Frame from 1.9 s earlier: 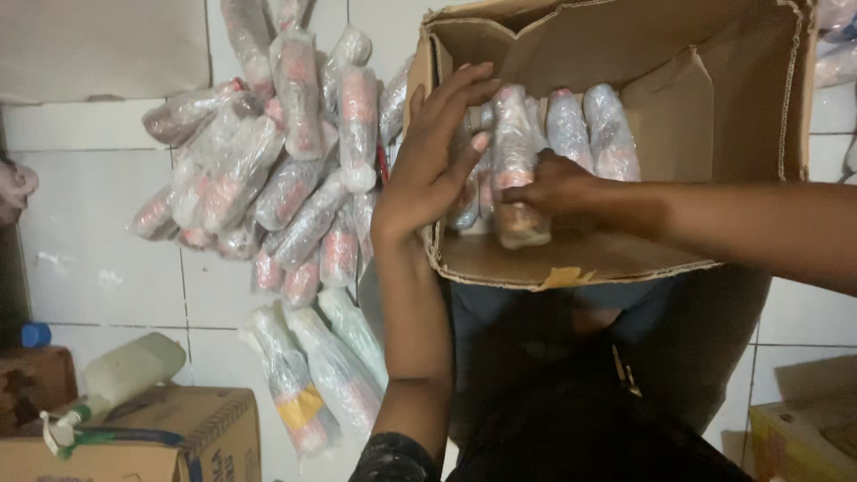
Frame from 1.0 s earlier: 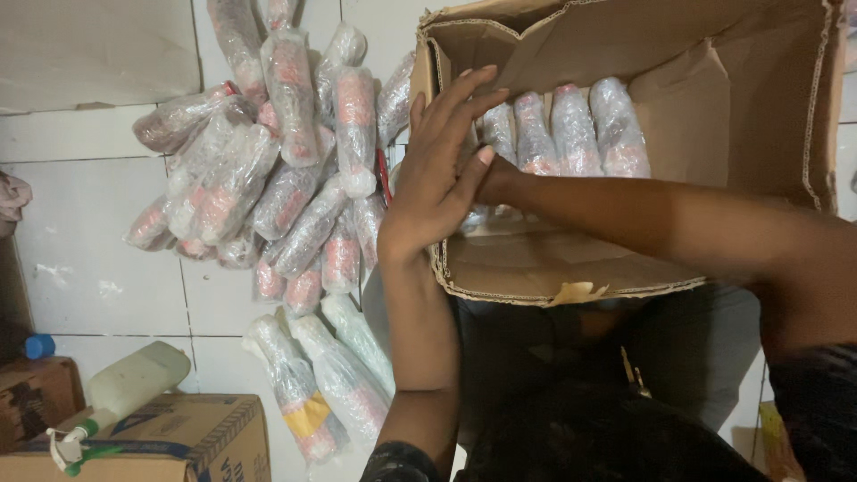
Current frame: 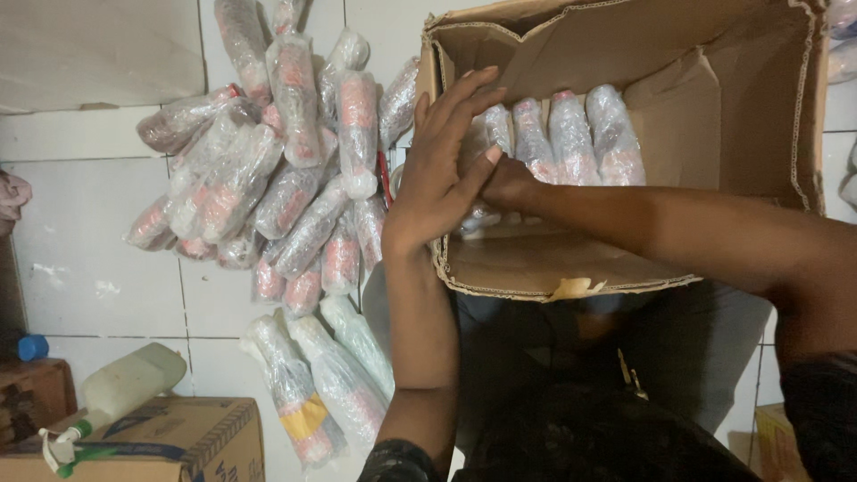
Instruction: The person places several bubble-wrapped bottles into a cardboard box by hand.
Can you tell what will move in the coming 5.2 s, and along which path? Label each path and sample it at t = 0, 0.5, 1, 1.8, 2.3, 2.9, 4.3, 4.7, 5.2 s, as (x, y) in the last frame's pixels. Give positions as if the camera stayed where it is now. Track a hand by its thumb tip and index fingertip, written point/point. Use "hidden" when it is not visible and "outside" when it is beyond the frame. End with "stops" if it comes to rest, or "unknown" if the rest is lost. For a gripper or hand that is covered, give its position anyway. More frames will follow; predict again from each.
open cardboard box: (624, 153) (629, 149) (596, 148) (520, 145) stops
bubble-wrapped bottle with orange label: (475, 174) (483, 168) (489, 164) (553, 149) stops
thickly bubble-wrapped bottle with red cap: hidden hidden hidden outside outside outside outside (808, 16) (760, 119)
bubble-wrapped bottle with orange label: hidden hidden hidden hidden outside outside outside outside (823, 22)
slim bubble-wrapped bottle: hidden hidden hidden hidden outside outside (793, 4) (743, 46) (706, 132)
left hand: (503, 153)/(507, 102) (506, 150)/(512, 97) (509, 156)/(516, 95) outside (773, 8)/(729, 12) outside/(701, 21) outside outside (777, 85)/(751, 84)
right hand: (459, 181)/(477, 201) (476, 184)/(488, 181) (497, 212)/(521, 164) (856, 39)/(847, 26) (811, 16)/(808, 8) (771, 19)/(774, 24) outside outside (793, 59)/(775, 88)

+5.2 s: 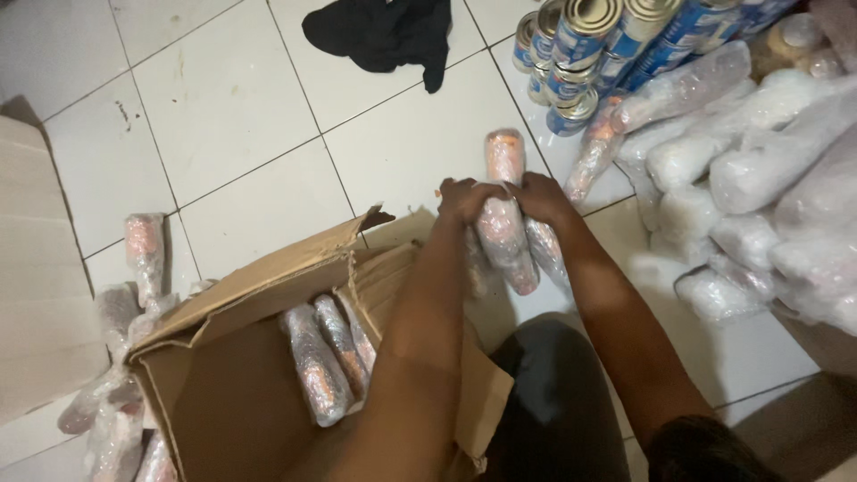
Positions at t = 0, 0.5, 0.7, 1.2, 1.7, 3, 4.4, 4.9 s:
thickly bubble-wrapped bottle with red cap: (505, 241) (522, 266) (524, 271) (524, 270) (526, 268) (529, 267) (410, 345) (235, 463)
long bubble-wrapped bottle with orange label: (683, 87) (683, 87) (683, 87) (683, 87) (677, 92) (572, 211) hidden (547, 222)
bubble-wrapped bottle with orange label: (596, 147) (596, 147) (597, 146) (581, 196) (587, 201) (587, 201) hidden hidden
bubble-wrapped bottle with orange label: (503, 161) (524, 185) stops
slim bubble-wrapped bottle: (477, 261) (491, 283) (491, 283) (491, 283) (491, 283) (491, 283) hidden hidden
bubble-wrapped bottle with red cap: (546, 252) (572, 311) (572, 311) (572, 311) (572, 311) (572, 311) hidden hidden
left hand: (504, 211)/(499, 206) (538, 228)/(503, 221) (537, 230)/(501, 220) (545, 227)/(502, 212) (545, 228)/(503, 213) (550, 225)/(507, 210) (314, 354)/(392, 329) outside/(291, 423)
right hand: (500, 191)/(520, 202) (534, 206)/(556, 203) (563, 177)/(617, 168) (567, 245)/(603, 216) (602, 115)/(689, 112) (565, 269)/(594, 232) (433, 437)/(462, 330) outside/(291, 434)

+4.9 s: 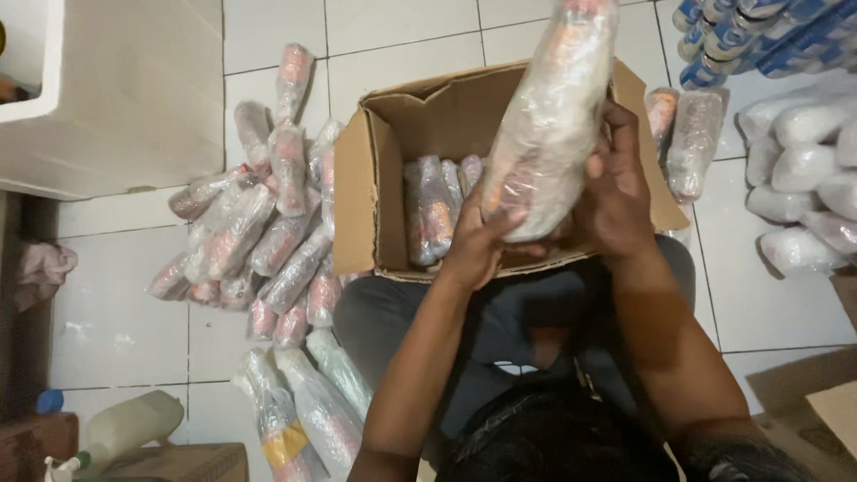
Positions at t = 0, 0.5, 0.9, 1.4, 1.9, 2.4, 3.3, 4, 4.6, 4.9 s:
thickly bubble-wrapped bottle with red cap: (552, 123) (543, 146) (548, 131) (516, 152) (488, 211) (481, 203) (466, 191) (460, 192) (457, 204) (457, 204)
left hand: (529, 218)/(516, 170) (477, 209)/(537, 222) (471, 197)/(511, 183) (367, 122)/(361, 95) (399, 141)/(388, 103) stops
right hand: (600, 168)/(599, 116) (550, 219)/(530, 202) (540, 201)/(574, 111) (492, 184)/(525, 118) (461, 217)/(512, 182) (465, 195)/(491, 176) (428, 262)/(416, 212) (447, 239)/(451, 179) (442, 224)/(476, 191) (440, 223)/(469, 188)

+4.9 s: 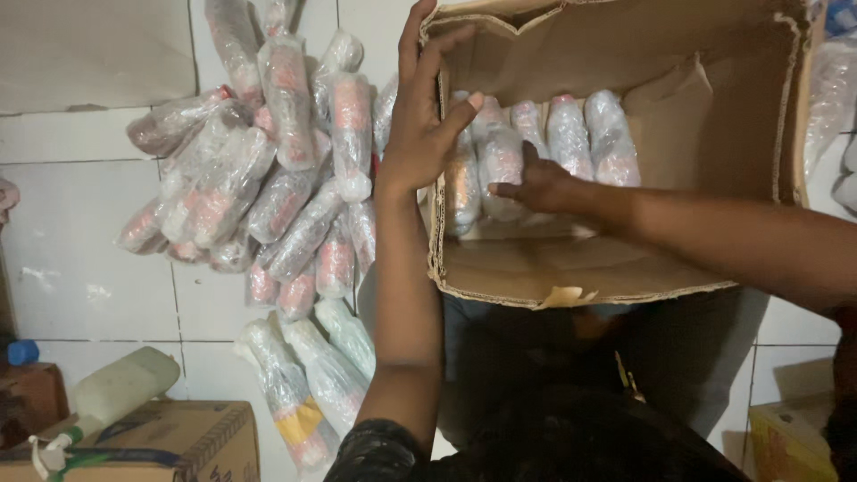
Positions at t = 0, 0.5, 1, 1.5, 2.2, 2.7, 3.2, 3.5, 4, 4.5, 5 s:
thickly bubble-wrapped bottle with red cap: (499, 161) (500, 158) (497, 160) (492, 160) (510, 165) (528, 159) stops
long bubble-wrapped bottle with orange label: (829, 100) (829, 100) (829, 100) (829, 100) (829, 100) (829, 100) (822, 111) (796, 102) (791, 117) outside outside
left hand: (483, 102)/(474, 38) (481, 100)/(472, 44) (490, 104)/(479, 39) (491, 96)/(484, 35) (496, 137)/(480, 57) outside (855, 188)/(816, 141) (843, 166)/(785, 114) (838, 145)/(776, 142) outside outside
right hand: (489, 195)/(522, 147) (523, 219)/(524, 137) (521, 226)/(525, 145) (513, 232)/(522, 140) (556, 243)/(550, 206) outside outside (822, 229)/(837, 224) (828, 227)/(839, 222) (849, 232)/(854, 226) outside

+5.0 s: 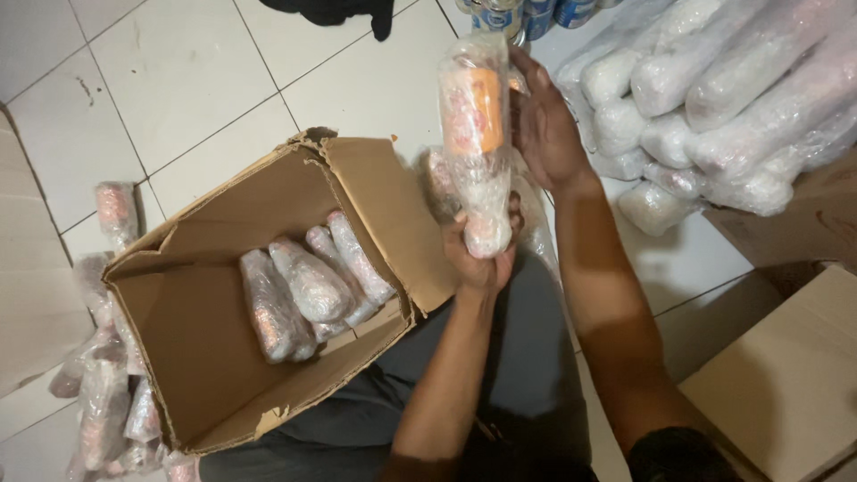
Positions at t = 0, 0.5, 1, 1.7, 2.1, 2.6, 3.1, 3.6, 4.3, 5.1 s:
thickly bubble-wrapped bottle with red cap: (311, 281) (311, 281) (311, 281) (311, 281) (311, 281) (311, 281) (311, 281) (286, 275) (275, 277) (268, 281)
long bubble-wrapped bottle with orange label: (478, 145) (496, 143) (503, 150) (504, 168) (465, 188) (341, 267) (323, 271) (334, 259) (331, 268) (322, 274)
left hand: (465, 222)/(497, 188) (429, 194)/(446, 190) (456, 129)/(467, 109) (440, 156)/(464, 116) (369, 203)/(413, 163) (290, 338)/(257, 252) (267, 305)/(271, 275) (336, 287)/(333, 260) (312, 315)/(327, 287) (308, 309)/(317, 271)
right hand: (543, 77)/(508, 54) (570, 149)/(569, 91) (528, 250)/(542, 202) (512, 289)/(545, 238) (471, 330)/(519, 264) (330, 392)/(352, 296) (299, 334)/(335, 316) (307, 323)/(353, 290) (305, 317)/(342, 294) (342, 335)/(332, 259)

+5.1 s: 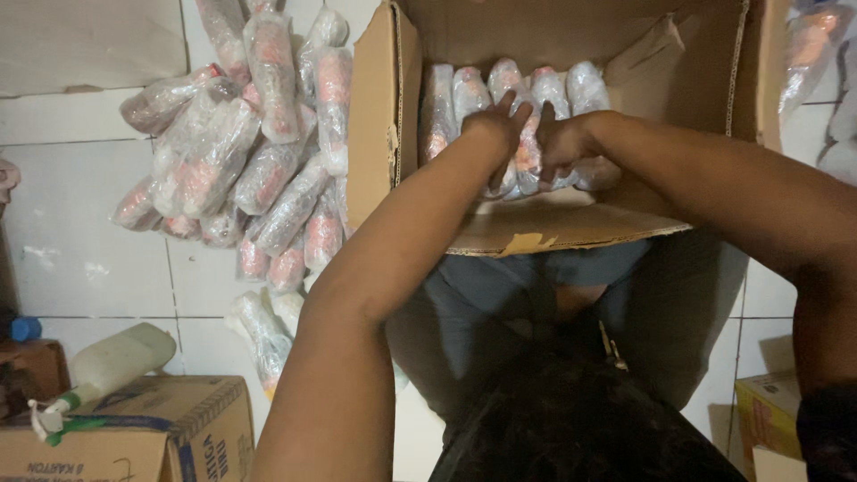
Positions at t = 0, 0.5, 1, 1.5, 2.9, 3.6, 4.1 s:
thickly bubble-wrapped bottle with red cap: (471, 104) (471, 103) (477, 106) (481, 104) (531, 124) stops
long bubble-wrapped bottle with orange label: (517, 127) (516, 125) (520, 125) (545, 128) (578, 89) stops
left hand: (507, 156)/(532, 120) (504, 203)/(522, 100) (545, 205)/(538, 104) (547, 203)/(540, 126) outside (724, 93)/(712, 79) (729, 103)/(721, 80)
right hand: (538, 200)/(547, 115) (547, 197)/(536, 102) (530, 191)/(538, 130) (527, 145)/(538, 131) (803, 147)/(820, 144) (756, 118)/(809, 125) (772, 116)/(787, 123)

